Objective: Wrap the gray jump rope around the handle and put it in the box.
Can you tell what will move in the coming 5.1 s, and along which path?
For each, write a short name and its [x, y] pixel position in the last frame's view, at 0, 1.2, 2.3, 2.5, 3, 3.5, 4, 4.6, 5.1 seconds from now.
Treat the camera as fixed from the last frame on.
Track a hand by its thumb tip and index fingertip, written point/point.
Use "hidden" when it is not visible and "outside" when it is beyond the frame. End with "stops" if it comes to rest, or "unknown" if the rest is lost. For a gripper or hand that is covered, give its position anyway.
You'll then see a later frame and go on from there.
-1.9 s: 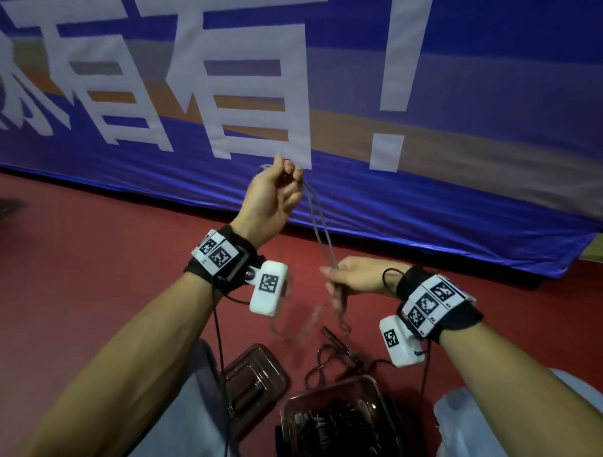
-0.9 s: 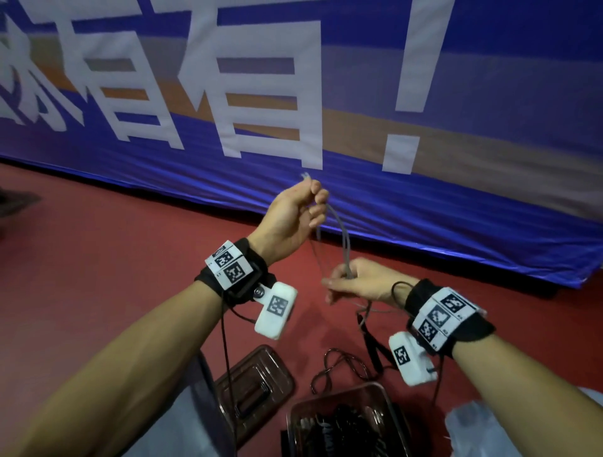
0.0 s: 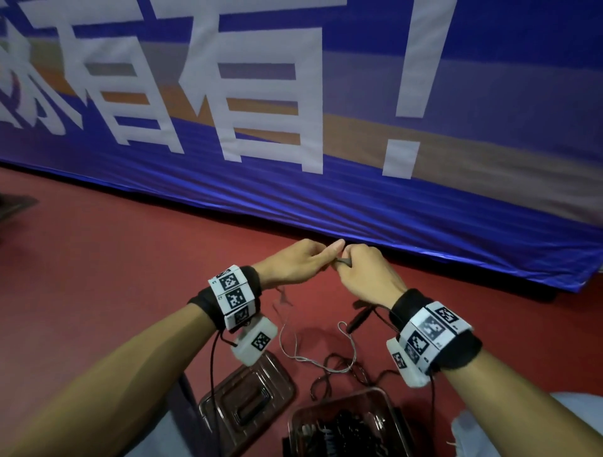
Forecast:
gray jump rope with black handles: [344, 263] [349, 254] [350, 251] [337, 256] [319, 251] [310, 246] [351, 219] [328, 259] [322, 284]
left hand: [345, 245]/[320, 268] [349, 234]/[345, 275] [332, 211]/[314, 235] [316, 208]/[302, 230] [306, 205]/[289, 225] [296, 195]/[290, 222] [347, 279]/[347, 298] [325, 234]/[294, 249] [299, 278]/[293, 276]
right hand: [333, 260]/[346, 274] [337, 262]/[347, 262] [338, 267]/[359, 283] [332, 271]/[342, 294] [326, 260]/[312, 279] [306, 266]/[318, 297] [339, 229]/[333, 263] [321, 266]/[338, 286] [336, 273]/[351, 284]

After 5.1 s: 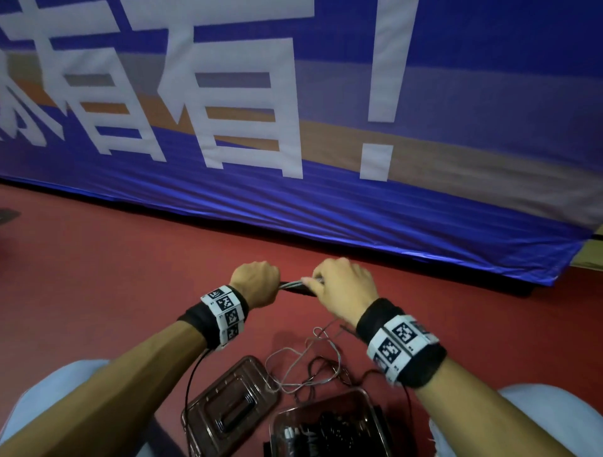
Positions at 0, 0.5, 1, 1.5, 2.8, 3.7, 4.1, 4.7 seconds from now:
gray jump rope with black handles: [294, 286] [315, 246] [295, 239] [297, 288] [293, 258] [307, 311] [312, 315] [300, 291]
left hand: [272, 281]/[268, 280] [306, 237]/[291, 250] [289, 234]/[279, 243] [286, 282]/[279, 285] [286, 271]/[277, 274] [317, 322]/[286, 313] [300, 306]/[284, 296] [300, 282]/[282, 280]
right hand: [304, 275]/[320, 285] [322, 240]/[330, 250] [284, 272]/[291, 288] [295, 280]/[330, 290] [302, 268]/[296, 295] [295, 325]/[338, 298] [292, 302]/[327, 311] [286, 263]/[305, 304]

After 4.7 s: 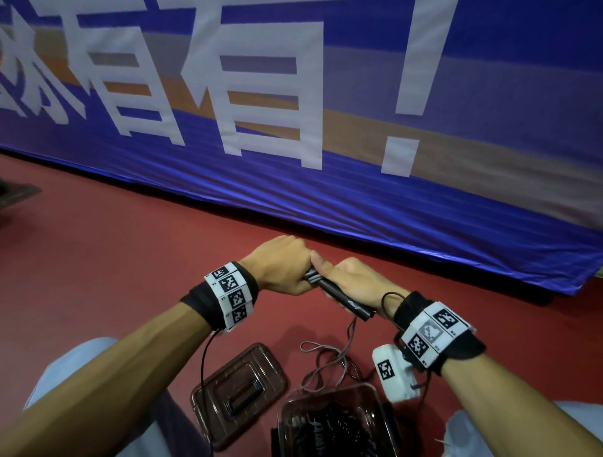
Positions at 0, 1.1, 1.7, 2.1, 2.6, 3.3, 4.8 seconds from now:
gray jump rope with black handles: [322, 283] [310, 259] [328, 285] [324, 272] [307, 239] [318, 274] [312, 250]
left hand: [322, 273]/[303, 270] [306, 268]/[294, 270] [325, 289]/[310, 279] [327, 277]/[306, 270] [310, 252]/[292, 250] [313, 279]/[296, 272] [313, 263]/[297, 266]
right hand: [311, 253]/[327, 296] [313, 283]/[307, 295] [334, 270]/[352, 276] [332, 255]/[333, 285] [314, 251]/[309, 268] [313, 288]/[354, 279] [325, 255]/[315, 272]

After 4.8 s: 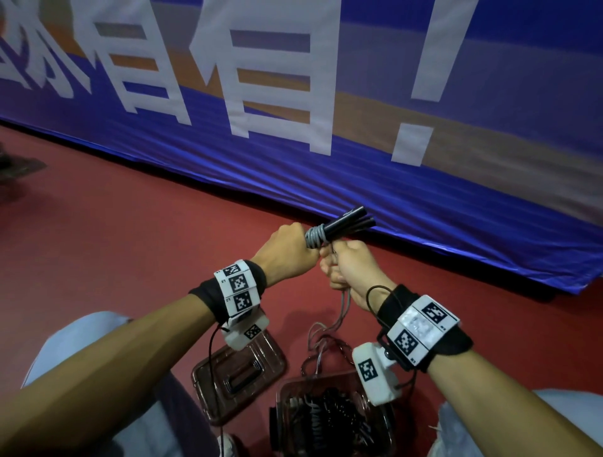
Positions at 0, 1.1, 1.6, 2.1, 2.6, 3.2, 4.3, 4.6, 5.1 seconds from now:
gray jump rope with black handles: [319, 235] [314, 275] [318, 271] [319, 226] [320, 243] [320, 273] [314, 230] [320, 228] [322, 270]
left hand: [320, 248]/[304, 250] [307, 268]/[294, 261] [320, 255]/[313, 251] [319, 241]/[311, 244] [309, 251]/[299, 249] [313, 267]/[301, 260] [310, 238]/[308, 241] [307, 238]/[296, 240] [302, 269]/[294, 260]
right hand: [333, 240]/[322, 256] [308, 292]/[328, 269] [326, 263]/[325, 290] [332, 226]/[320, 246] [328, 260]/[320, 267] [319, 286]/[341, 270] [340, 213]/[321, 252] [334, 235]/[323, 248] [329, 265]/[348, 279]

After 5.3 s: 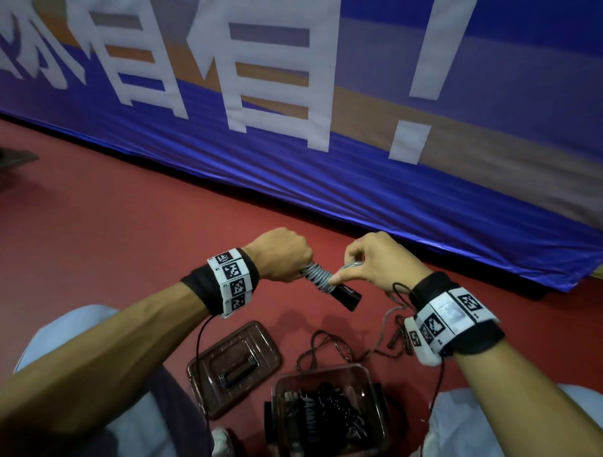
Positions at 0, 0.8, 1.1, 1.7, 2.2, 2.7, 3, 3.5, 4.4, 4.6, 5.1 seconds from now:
gray jump rope with black handles: [318, 277] [312, 236] [316, 218] [314, 258] [314, 267] [307, 261] [314, 228] [316, 242] [318, 243] [318, 233] [321, 221]
left hand: [304, 266]/[292, 261] [303, 234]/[296, 235] [307, 227]/[292, 235] [290, 262]/[287, 254] [281, 252]/[281, 248] [302, 247]/[298, 241] [307, 225]/[296, 230] [295, 248]/[288, 245] [290, 241]/[291, 234] [297, 232]/[295, 229] [301, 232]/[293, 239]
right hand: [326, 282]/[351, 277] [334, 216]/[319, 258] [333, 216]/[321, 239] [327, 264]/[343, 270] [313, 287]/[332, 283] [307, 265]/[317, 294] [336, 202]/[321, 236] [330, 253]/[325, 269] [345, 228]/[344, 249] [350, 221]/[341, 229] [345, 225]/[338, 240]

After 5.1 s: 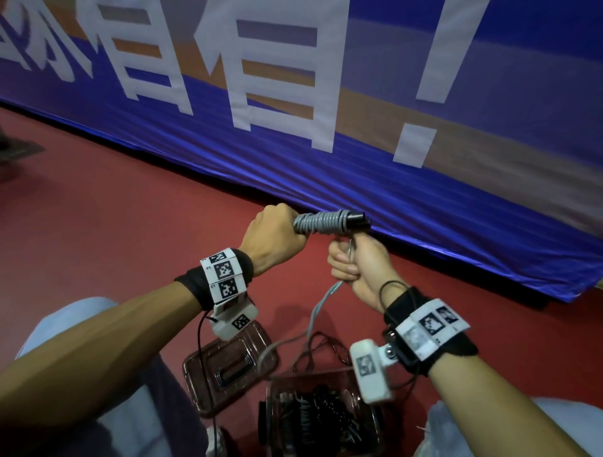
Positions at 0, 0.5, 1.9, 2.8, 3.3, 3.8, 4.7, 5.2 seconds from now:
gray jump rope with black handles: [322, 222] [315, 260] [341, 264] [338, 278] [334, 279] [327, 278] [338, 260] [332, 247]
left hand: [301, 233]/[293, 239] [287, 261]/[283, 261] [312, 260]/[310, 261] [301, 282]/[296, 286] [321, 276]/[322, 266] [331, 297]/[330, 286] [340, 252]/[330, 250] [328, 227]/[326, 241]
right hand: [347, 227]/[338, 242] [319, 290]/[318, 300] [321, 251]/[320, 250] [281, 306]/[291, 295] [325, 243]/[332, 268] [327, 248]/[329, 266] [344, 222]/[339, 251] [342, 226]/[337, 252]

